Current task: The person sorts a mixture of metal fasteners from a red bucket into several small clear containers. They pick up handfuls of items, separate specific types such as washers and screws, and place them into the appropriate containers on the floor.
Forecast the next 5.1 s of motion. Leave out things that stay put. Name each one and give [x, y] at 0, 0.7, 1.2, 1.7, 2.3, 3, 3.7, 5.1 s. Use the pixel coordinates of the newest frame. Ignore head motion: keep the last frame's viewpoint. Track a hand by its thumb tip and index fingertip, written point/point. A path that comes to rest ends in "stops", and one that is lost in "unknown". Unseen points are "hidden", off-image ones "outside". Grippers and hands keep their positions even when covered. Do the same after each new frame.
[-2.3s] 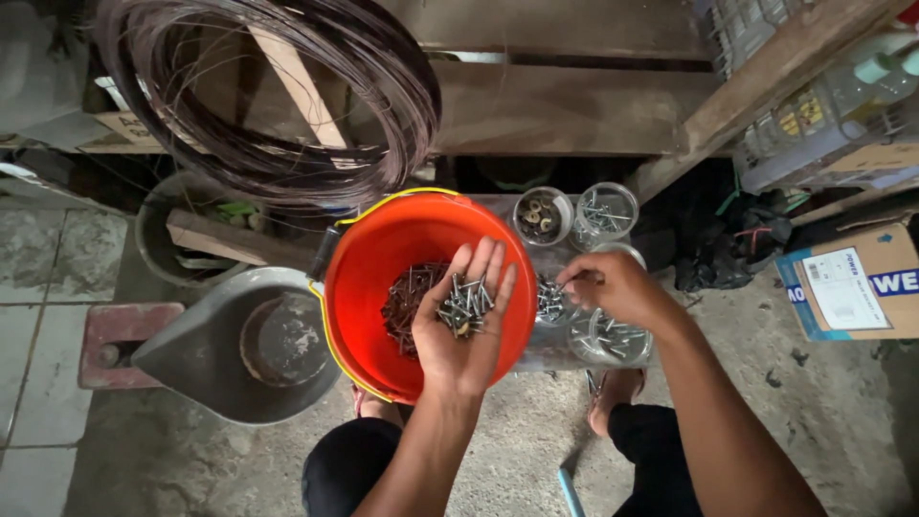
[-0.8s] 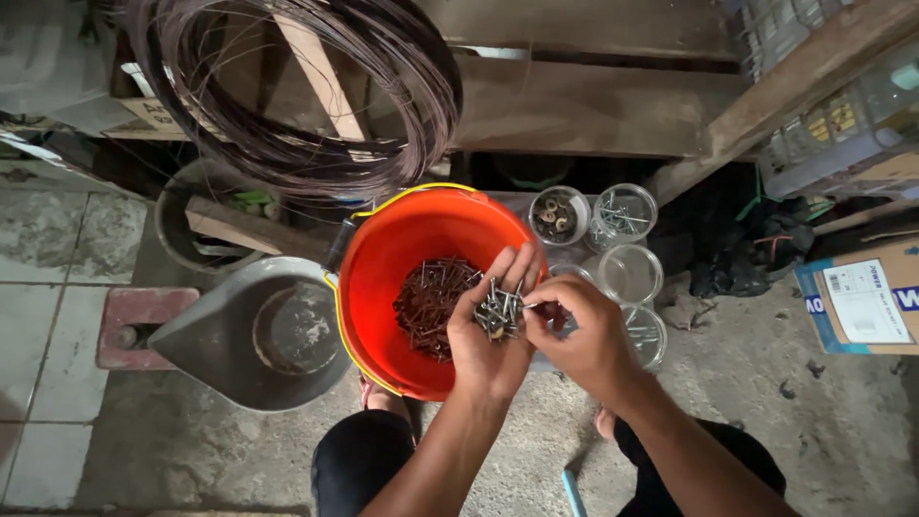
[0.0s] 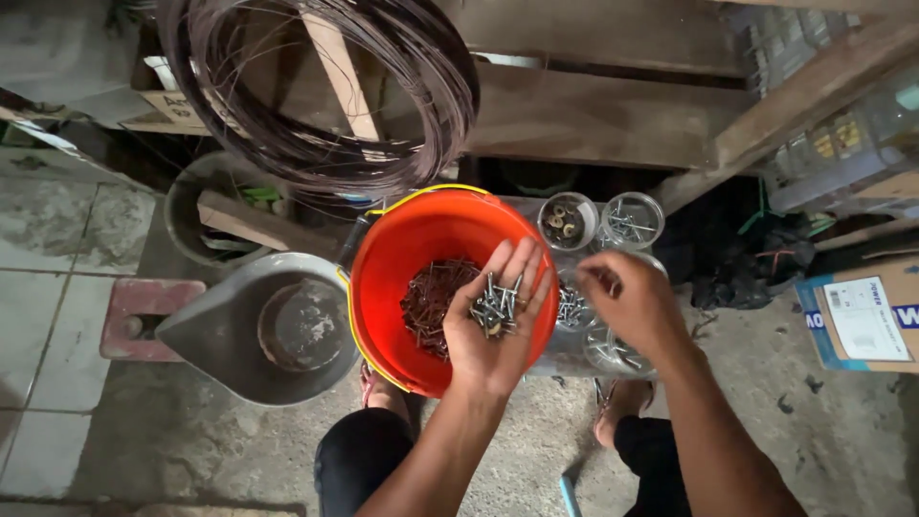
handful of silver screws: [495, 306] [507, 318] [510, 321] [497, 313] stops
short silver screw: hidden hidden hidden hidden hidden [526, 327] [546, 322] hidden
left hand: [483, 281]/[507, 241] [502, 288]/[530, 251] [502, 288]/[534, 252] [486, 285]/[511, 245] [491, 285]/[507, 247] [484, 278]/[502, 257] stops
right hand: [579, 281]/[578, 266] [534, 320]/[518, 309] [533, 328]/[527, 313] [601, 305]/[600, 294] [540, 312]/[537, 295] [529, 330]/[521, 315] [551, 324]/[539, 301] [606, 313]/[607, 303]

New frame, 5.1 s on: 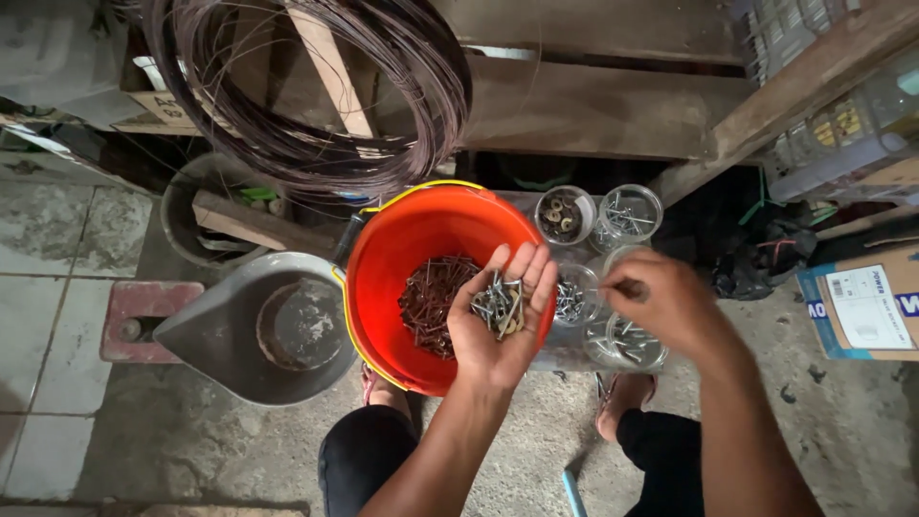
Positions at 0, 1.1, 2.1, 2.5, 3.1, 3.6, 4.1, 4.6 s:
handful of silver screws: [498, 304] [507, 305] [517, 308] [517, 308] [524, 312] [522, 298] [531, 312] [534, 315]
small bunch of brass washers: hidden hidden hidden [508, 308] [572, 301] [576, 300] [579, 299] hidden
left hand: [485, 277]/[505, 249] [497, 283]/[523, 252] [486, 273]/[532, 249] [497, 280]/[546, 257] [501, 282]/[539, 262] [510, 277]/[549, 255] [514, 284]/[553, 257] [525, 283]/[572, 266]
right hand: [606, 305]/[607, 294] [519, 328]/[513, 323] [546, 313]/[537, 297] [518, 322]/[503, 307] [580, 295]/[566, 282] [519, 321]/[513, 307] [586, 282]/[565, 283] [538, 316]/[514, 305]

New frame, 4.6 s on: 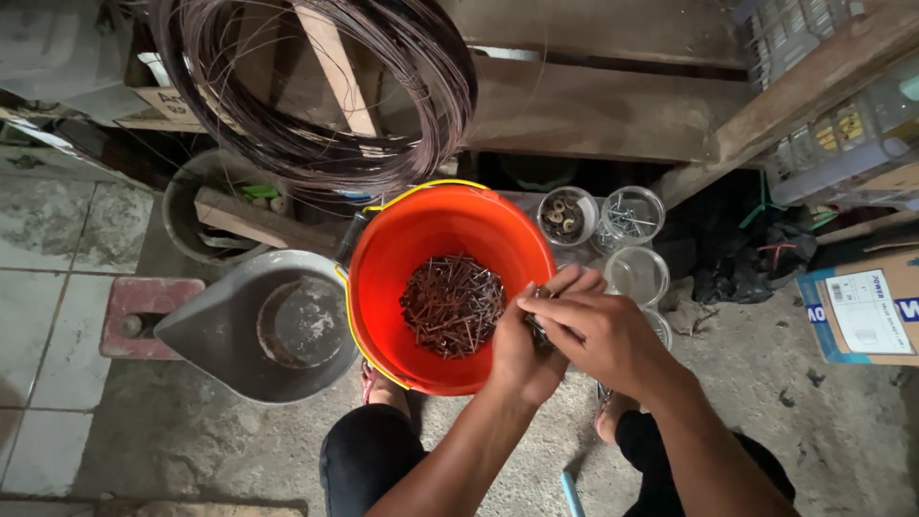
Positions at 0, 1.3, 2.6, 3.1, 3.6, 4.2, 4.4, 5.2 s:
handful of silver screws: [536, 316] [536, 322] [522, 309] [517, 306] [515, 302] [516, 305] stops
left hand: [527, 283]/[574, 268] [529, 287]/[569, 267] [501, 282]/[537, 257] stops
right hand: [540, 317]/[516, 305] [541, 322]/[536, 310] [548, 299]/[554, 301] [531, 310]/[524, 297] [520, 325]/[521, 306] [534, 311]/[529, 304] [540, 297]/[533, 299] [557, 287]/[544, 276]

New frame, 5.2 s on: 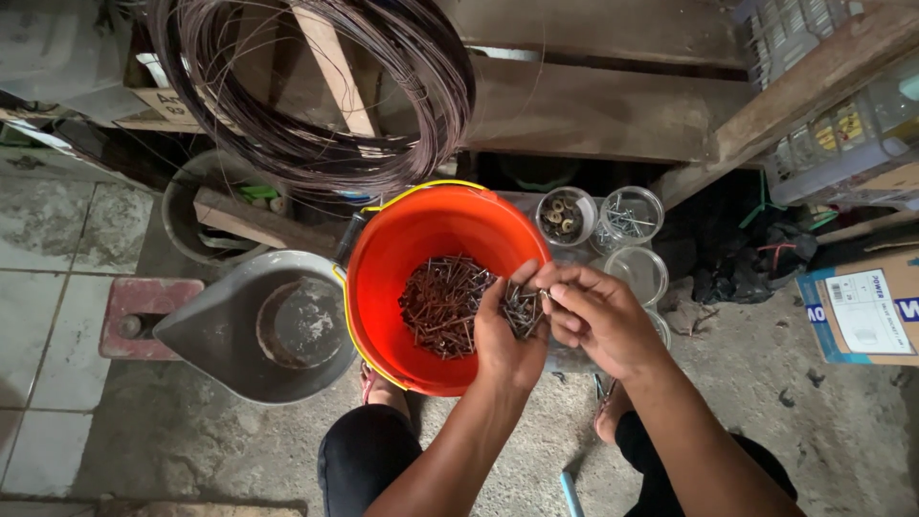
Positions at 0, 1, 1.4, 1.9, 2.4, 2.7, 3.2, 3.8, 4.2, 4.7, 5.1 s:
handful of silver screws: [521, 307] [522, 308] [522, 309] [520, 307] [520, 308] [520, 309] [524, 305] [506, 301] [500, 299] stops
small bunch of brass washers: hidden hidden hidden hidden hidden hidden hidden [624, 230] [565, 218] hidden hidden
left hand: [496, 281]/[530, 261] [498, 281]/[532, 262] [499, 280]/[534, 260] [497, 279]/[533, 261] [499, 277]/[537, 256] [504, 280]/[537, 264] [501, 274]/[537, 255] [485, 274]/[517, 250] [480, 270]/[511, 246] stops
right hand: [555, 289]/[542, 278] [560, 283]/[543, 274] [548, 299]/[539, 279] [544, 310]/[537, 281] [544, 317]/[532, 286] [541, 320]/[537, 294] [575, 291]/[569, 275] [621, 241]/[612, 208] [593, 219]/[592, 188] [639, 232]/[625, 209] [595, 245]/[578, 231]

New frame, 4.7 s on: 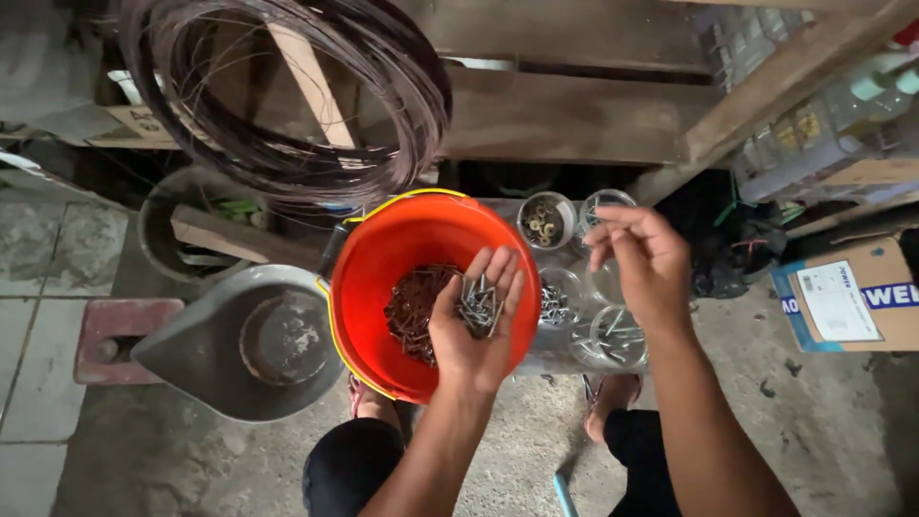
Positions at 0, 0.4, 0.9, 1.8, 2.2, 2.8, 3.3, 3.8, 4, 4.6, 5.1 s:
left hand: [457, 277]/[486, 250] [457, 279]/[484, 250] [451, 276]/[481, 249] [479, 285]/[513, 261] [474, 286]/[505, 263] [467, 281]/[494, 256] [464, 279]/[495, 251] [468, 285]/[498, 258] [471, 282]/[500, 255] [413, 291]/[477, 240] [395, 288]/[460, 235]
right hand: [614, 233]/[600, 211] [574, 247]/[557, 234] [561, 264]/[552, 254] [507, 333]/[502, 337] [534, 339]/[527, 328] [637, 221]/[629, 201] [660, 192]/[651, 173] [510, 304]/[499, 277] [510, 301]/[499, 272] [534, 269]/[495, 250] [536, 266]/[493, 253]

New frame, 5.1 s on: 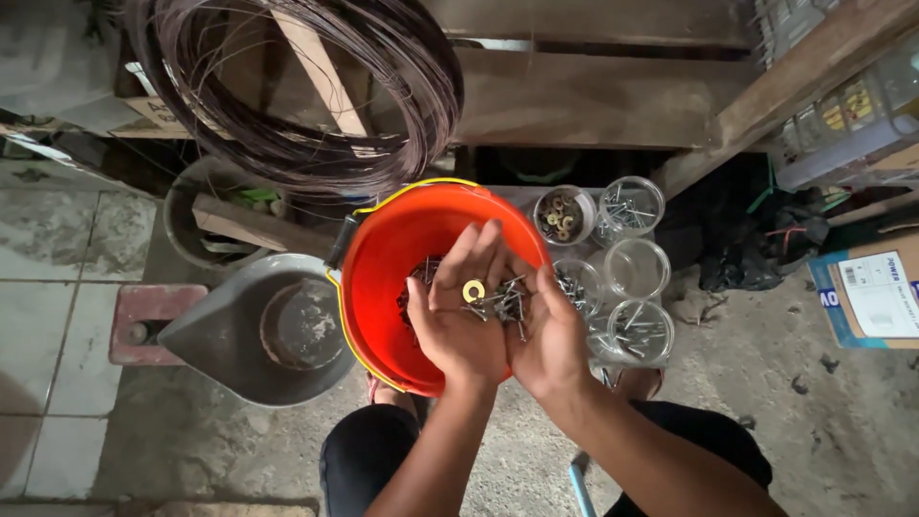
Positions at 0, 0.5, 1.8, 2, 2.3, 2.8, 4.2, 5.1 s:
handful of silver screws: [510, 302] [504, 305] [550, 268] [549, 268] [545, 269] [542, 282] [556, 292] [600, 295]
single brass washer: [474, 292] [459, 287] hidden hidden hidden hidden [501, 279] [508, 270]
left hand: [406, 285]/[473, 230] [392, 271]/[444, 227] [540, 295]/[529, 289] [535, 292]/[528, 287] [536, 295]/[529, 288] [533, 296]/[534, 287] [499, 283]/[497, 288] [507, 278]/[500, 287]
right hand: [552, 262]/[509, 248] [532, 269]/[498, 257] [623, 240]/[541, 219] [623, 243]/[542, 219] [609, 243]/[530, 225] [572, 246]/[528, 238] [558, 271]/[544, 270] [602, 303]/[588, 271]

